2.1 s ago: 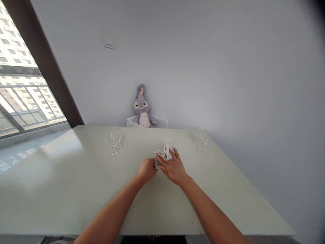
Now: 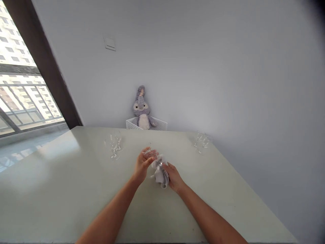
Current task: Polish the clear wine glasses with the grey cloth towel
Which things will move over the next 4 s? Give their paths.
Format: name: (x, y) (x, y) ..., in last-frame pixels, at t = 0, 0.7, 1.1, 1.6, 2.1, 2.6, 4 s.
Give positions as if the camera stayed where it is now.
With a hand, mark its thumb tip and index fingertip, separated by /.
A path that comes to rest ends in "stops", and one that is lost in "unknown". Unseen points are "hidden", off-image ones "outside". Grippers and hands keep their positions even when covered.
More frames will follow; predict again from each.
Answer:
grey cloth towel: (161, 174) (154, 182) (154, 182) (154, 182) (151, 181) (169, 161) (157, 167)
clear wine glass: (152, 157) (189, 153) (210, 150) (208, 153) stops
clear wine glass: (114, 148) (114, 148) (114, 148) (114, 148) (116, 147) (143, 146) (151, 164)
left hand: (154, 157)/(150, 148) (169, 178)/(166, 160) (167, 176)/(167, 169) (122, 155)/(120, 155) (105, 150)/(113, 150) (138, 146)/(139, 144) (155, 160)/(157, 158)
right hand: (162, 164)/(159, 166) (183, 158)/(182, 159) (206, 155)/(206, 158) (207, 162)/(209, 166) (151, 193)/(147, 188) (178, 146)/(176, 150) (156, 167)/(154, 169)

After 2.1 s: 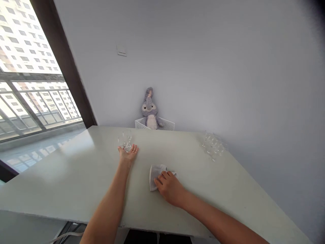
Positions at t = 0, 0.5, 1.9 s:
grey cloth towel: (159, 176) (177, 158) (165, 164)
clear wine glass: (127, 144) (152, 144) (160, 160)
left hand: (118, 146)/(125, 147) (147, 143)/(148, 142) (163, 157)/(165, 155)
right hand: (160, 187)/(155, 182) (185, 144)/(183, 147) (164, 163)/(162, 165)

